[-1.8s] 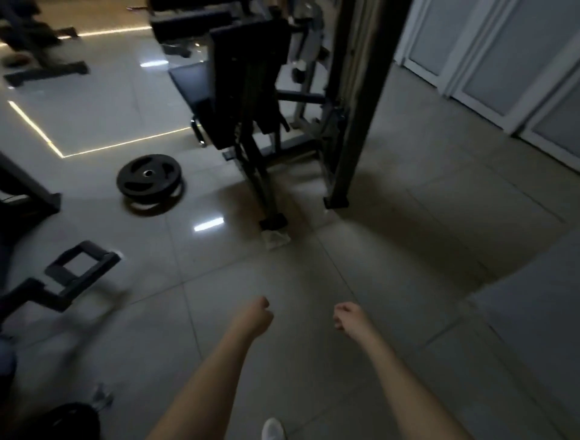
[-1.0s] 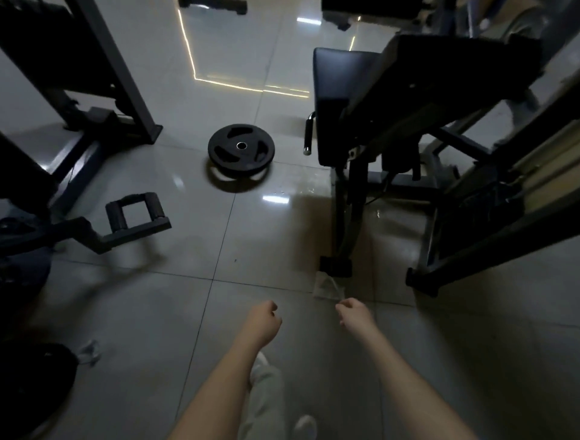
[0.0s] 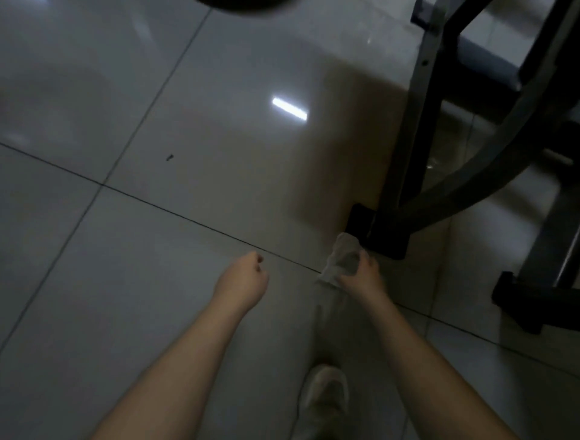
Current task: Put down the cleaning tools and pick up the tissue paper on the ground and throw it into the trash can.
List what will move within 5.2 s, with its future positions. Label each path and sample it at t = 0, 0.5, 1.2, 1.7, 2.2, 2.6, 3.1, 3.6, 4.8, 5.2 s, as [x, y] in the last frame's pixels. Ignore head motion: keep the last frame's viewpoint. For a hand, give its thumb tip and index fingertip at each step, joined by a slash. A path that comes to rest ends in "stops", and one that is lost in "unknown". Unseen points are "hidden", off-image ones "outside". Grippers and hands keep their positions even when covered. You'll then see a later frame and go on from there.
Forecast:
flat white tissue: [342, 259] [349, 262] [301, 296] [175, 295] hidden hidden hidden hidden hidden hidden
left hand: [259, 268]/[257, 257] [247, 270]/[247, 262] [206, 352]/[203, 338] outside unknown
right hand: [335, 272]/[362, 250] [327, 265]/[337, 254] [303, 280]/[297, 289] [130, 315]/[130, 352] unknown

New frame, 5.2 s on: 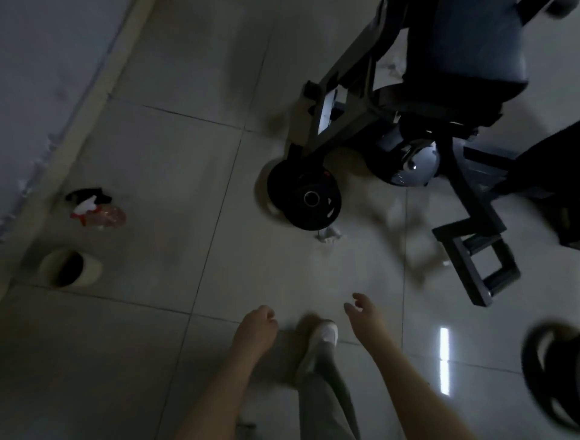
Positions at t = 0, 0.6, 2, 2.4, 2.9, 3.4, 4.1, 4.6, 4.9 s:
small crumpled white tissue: [329, 235] [329, 235] [317, 248] [276, 230] [122, 268] outside outside hidden hidden
left hand: [272, 320]/[273, 315] [287, 276]/[287, 271] [286, 244]/[285, 229] [219, 256]/[217, 252] [78, 352]/[86, 347] outside outside outside outside
right hand: [346, 303]/[353, 295] [335, 251]/[342, 243] [325, 254]/[321, 258] [287, 239]/[285, 246] [144, 278]/[142, 287] outside outside outside outside

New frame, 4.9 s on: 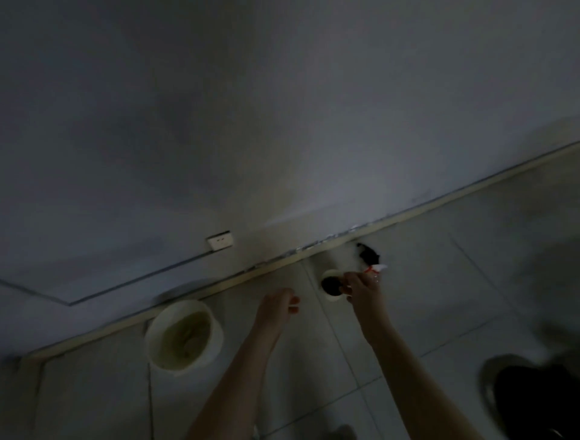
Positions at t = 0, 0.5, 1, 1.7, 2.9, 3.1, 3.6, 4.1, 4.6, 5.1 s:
left hand: [289, 293]/[297, 295] [427, 239]/[438, 249] [557, 186]/[567, 191] outside outside outside outside outside outside outside
right hand: [348, 279]/[341, 285] [518, 259]/[497, 258] outside outside outside outside outside outside outside outside

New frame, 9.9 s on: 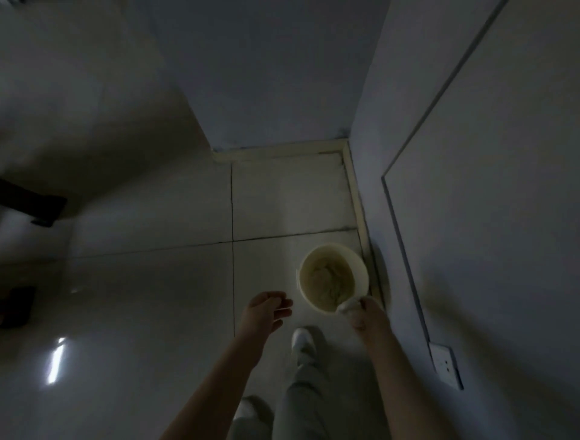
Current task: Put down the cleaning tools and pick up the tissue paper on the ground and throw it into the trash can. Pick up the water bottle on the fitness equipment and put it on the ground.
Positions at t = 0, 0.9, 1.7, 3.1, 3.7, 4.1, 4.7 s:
left hand: [275, 302]/[286, 299] [139, 268]/[148, 255] outside unknown
right hand: [349, 310]/[350, 307] [252, 222]/[248, 223] outside unknown

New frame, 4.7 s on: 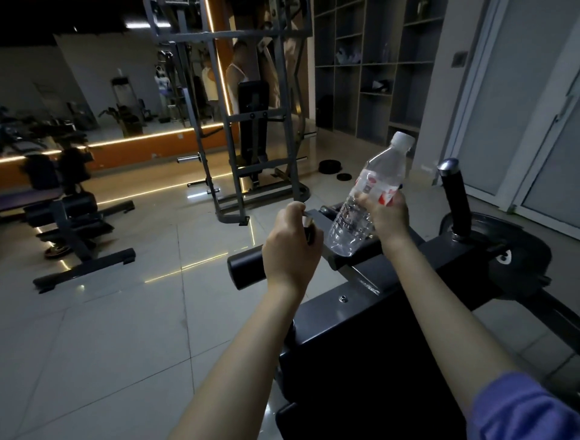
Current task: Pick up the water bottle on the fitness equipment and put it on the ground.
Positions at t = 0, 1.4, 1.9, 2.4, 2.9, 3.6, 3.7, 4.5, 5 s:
left hand: [311, 226]/[302, 210] outside unknown

